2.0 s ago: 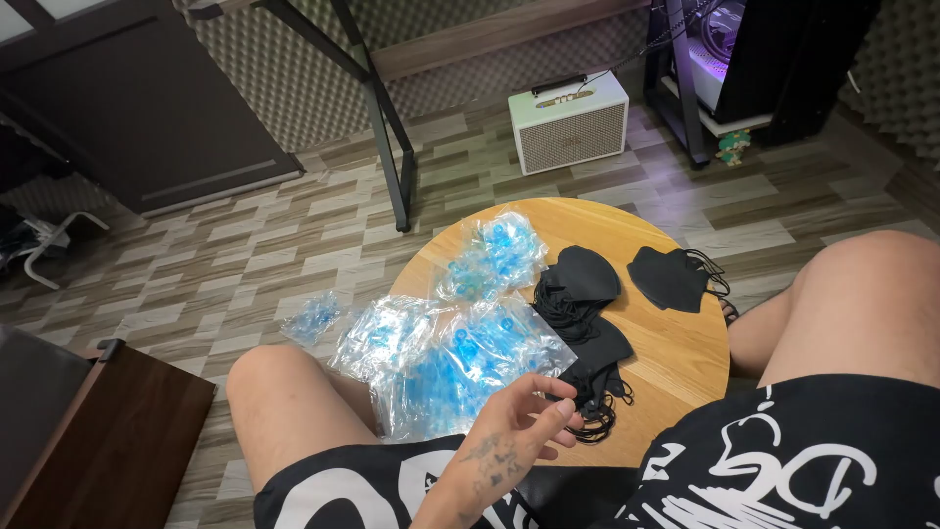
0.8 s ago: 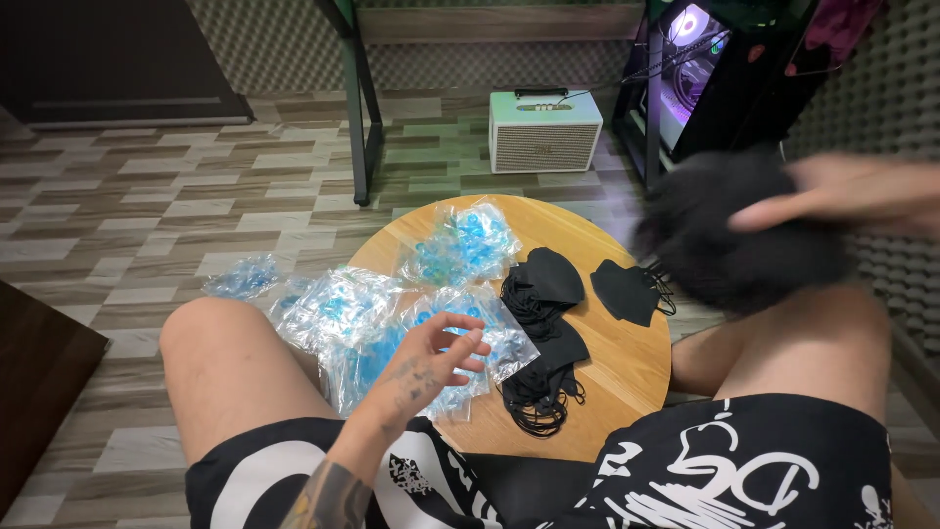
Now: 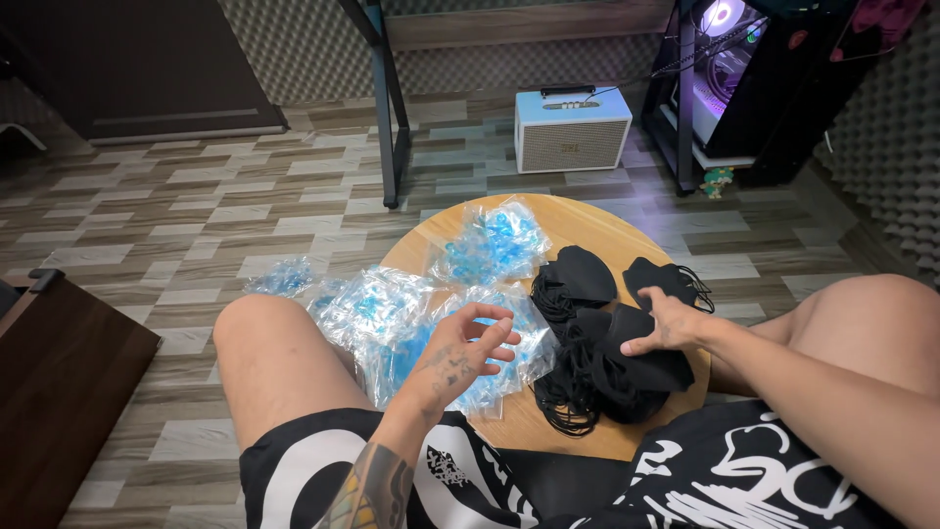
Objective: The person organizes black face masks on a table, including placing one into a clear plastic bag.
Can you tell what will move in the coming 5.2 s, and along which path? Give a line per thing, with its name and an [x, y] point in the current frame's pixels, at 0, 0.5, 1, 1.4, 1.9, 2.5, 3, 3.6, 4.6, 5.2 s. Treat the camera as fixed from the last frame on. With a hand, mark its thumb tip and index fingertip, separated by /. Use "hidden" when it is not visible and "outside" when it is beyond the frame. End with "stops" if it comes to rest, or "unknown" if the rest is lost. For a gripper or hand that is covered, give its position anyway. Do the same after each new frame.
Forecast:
loose pile of black face masks: [624, 360] [634, 399] stops
stack of black face masks: hidden hidden hidden hidden [629, 338] [638, 322] [509, 329] [510, 340] [519, 339] [530, 345]
black face mask: hidden hidden hidden hidden hidden hidden hidden hidden [654, 283] [558, 336]
left hand: [513, 319]/[513, 319] [521, 305]/[519, 304] [468, 312]/[471, 312] [478, 338]/[479, 338] [484, 348]/[487, 347] [528, 339]/[520, 335] [526, 331]/[516, 333] [518, 343]/[511, 341] [515, 341]/[515, 336] [536, 341]/[538, 343]
right hand: [621, 354]/[642, 297] [620, 336]/[636, 304] [683, 285]/[686, 280] [638, 352]/[667, 330] [651, 336]/[659, 324] [645, 300]/[647, 279] [589, 298]/[589, 292] [638, 352]/[661, 332] [680, 288]/[677, 279] [565, 327]/[571, 305]

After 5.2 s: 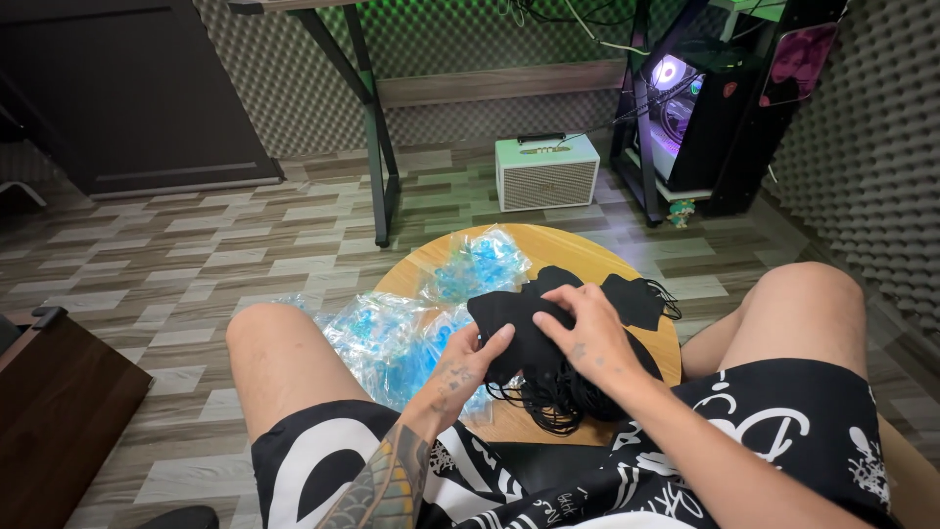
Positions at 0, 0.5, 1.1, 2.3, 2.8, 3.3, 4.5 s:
black face mask: hidden hidden [609, 354] [523, 325] hidden hidden hidden
left hand: [514, 320]/[518, 329] [501, 322]/[511, 341] [498, 318]/[511, 337] [487, 301]/[501, 313] [481, 290]/[493, 306] [480, 298]/[526, 315] [491, 320]/[511, 336]
right hand: [541, 317]/[545, 301] [571, 308]/[570, 305] [620, 356]/[641, 340] [541, 316]/[550, 308] [528, 317]/[533, 308] [522, 311]/[542, 322] [620, 346]/[627, 338]

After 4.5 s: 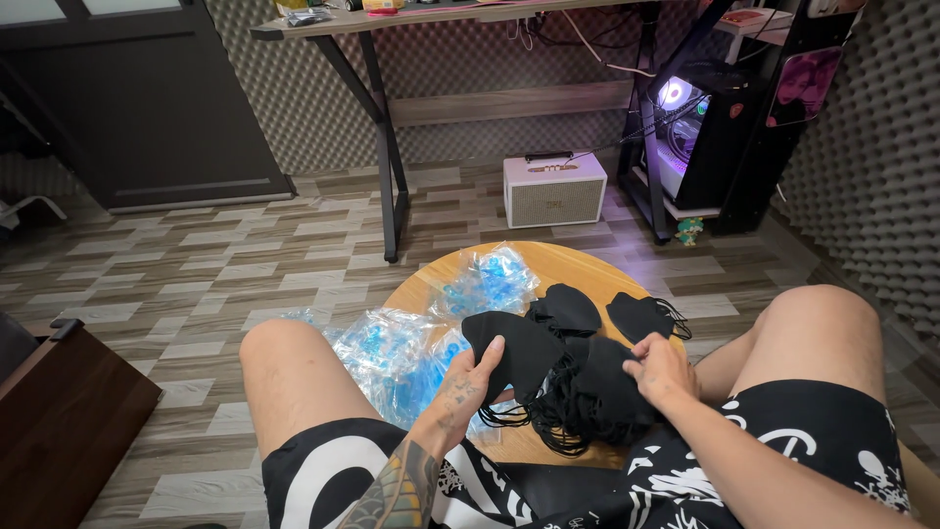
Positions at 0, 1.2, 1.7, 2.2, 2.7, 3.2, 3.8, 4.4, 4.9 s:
black face mask: [611, 370] [532, 344] hidden hidden hidden hidden hidden hidden hidden
black face mask: hidden hidden hidden hidden [610, 371] [618, 301] [529, 339] hidden hidden
left hand: [501, 337]/[520, 354] [528, 336]/[532, 338] [527, 340]/[527, 341] [519, 332]/[520, 335] [518, 332]/[519, 336] [502, 321]/[505, 332] [484, 304]/[513, 329] [511, 333]/[513, 329] [510, 332]/[514, 329]
right hand: [630, 364]/[637, 356] [535, 324]/[531, 309] [537, 314]/[534, 319] [609, 378]/[633, 352] [620, 358]/[625, 352] [640, 277]/[637, 268] [527, 316]/[531, 308] [577, 334]/[587, 318] [612, 383]/[638, 353]

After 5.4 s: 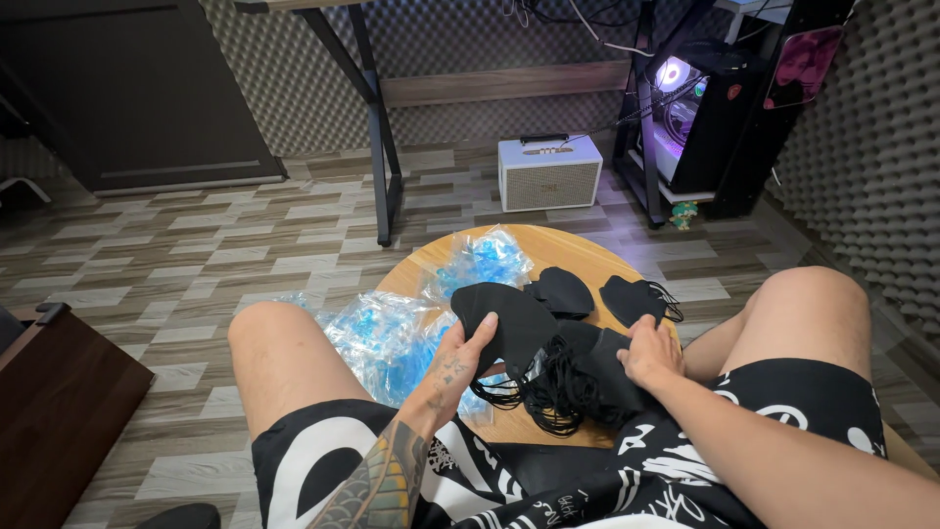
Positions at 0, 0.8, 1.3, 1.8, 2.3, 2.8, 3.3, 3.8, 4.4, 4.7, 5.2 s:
stack of black face masks: [505, 322] [502, 320] [504, 320] [505, 301] [529, 291] [512, 297] [509, 323] stops
black face mask: [618, 364] [617, 326] [620, 283] [548, 299] [542, 294] hidden hidden hidden hidden hidden hidden
black face mask: hidden hidden hidden hidden hidden hidden [619, 359] [622, 284] [526, 325] hidden hidden
left hand: [499, 312]/[504, 312] [499, 309]/[502, 309] [500, 310]/[503, 311] [511, 286]/[515, 289] [540, 276]/[548, 281] [524, 286]/[517, 294] [521, 314]/[513, 322] [515, 315]/[512, 325] [493, 279]/[497, 314] [495, 282]/[521, 315] [515, 312]/[517, 324]
right hand: [619, 353]/[633, 336] [630, 299]/[634, 291] [626, 248]/[617, 236] [543, 257]/[544, 260] [536, 252]/[537, 247] [612, 320]/[621, 317] [624, 357]/[644, 336] [643, 266]/[644, 256] [537, 301]/[542, 290] [526, 301]/[529, 291] [608, 341]/[631, 326]

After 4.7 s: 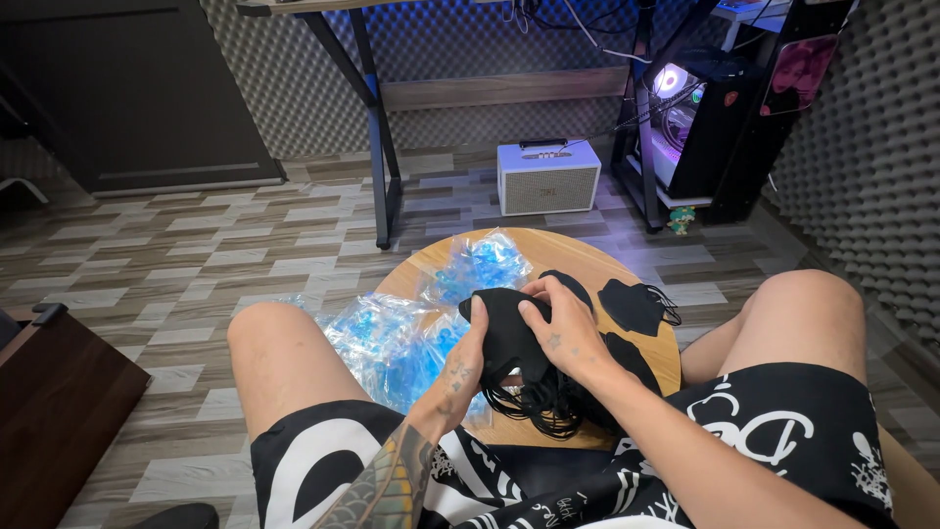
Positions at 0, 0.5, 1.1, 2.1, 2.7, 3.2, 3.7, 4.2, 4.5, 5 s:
stack of black face masks: [510, 332] [511, 329] [507, 329] [492, 320] [508, 319] [522, 311] [527, 313] [525, 296] [521, 293] [529, 291]
black face mask: hidden hidden [614, 369] [599, 318] [543, 315] hidden hidden hidden hidden hidden
left hand: [491, 284]/[517, 317] [511, 314]/[513, 326] [500, 317]/[501, 327] [485, 306]/[488, 316] [501, 300]/[507, 313] [533, 295]/[533, 297] [551, 302]/[532, 289] [560, 295]/[542, 278] [557, 288]/[533, 268] [479, 218]/[484, 236]
right hand: [522, 303]/[525, 294] [603, 344]/[626, 329] [609, 368]/[649, 346] [611, 293]/[594, 279] [520, 286]/[521, 272] [516, 269]/[503, 262] [520, 270]/[504, 249] [527, 259]/[512, 223] [529, 264]/[516, 233] [542, 259]/[535, 262]

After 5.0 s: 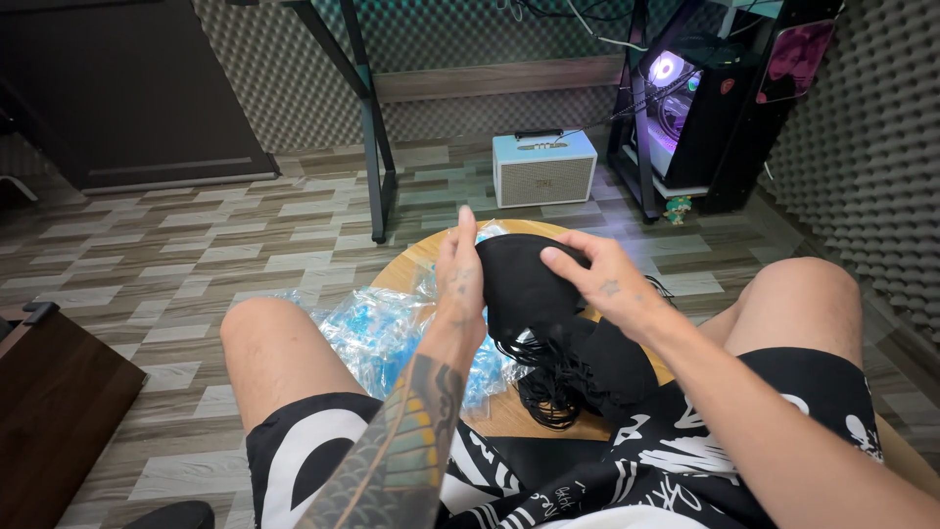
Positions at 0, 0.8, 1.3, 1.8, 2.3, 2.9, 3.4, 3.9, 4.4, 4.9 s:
stack of black face masks: [526, 282] [542, 277] [508, 293] [500, 289] [524, 289] [514, 283] [511, 283] stops
black face mask: hidden hidden [613, 357] [612, 287] [539, 289] hidden hidden hidden hidden hidden
left hand: [474, 209]/[479, 228] [563, 250]/[538, 256] [522, 274]/[503, 279] [512, 272]/[493, 278] [522, 253]/[519, 276] [509, 256]/[499, 261] [503, 257]/[492, 262] [500, 254]/[490, 264] stops
right hand: [538, 250]/[532, 253] [552, 232]/[547, 218] [606, 360]/[648, 340] [629, 271]/[634, 265] [541, 259]/[538, 239] [598, 304]/[618, 293] [608, 365]/[655, 341] [615, 355]/[666, 341] [635, 367]/[651, 356] [620, 367]/[661, 347]

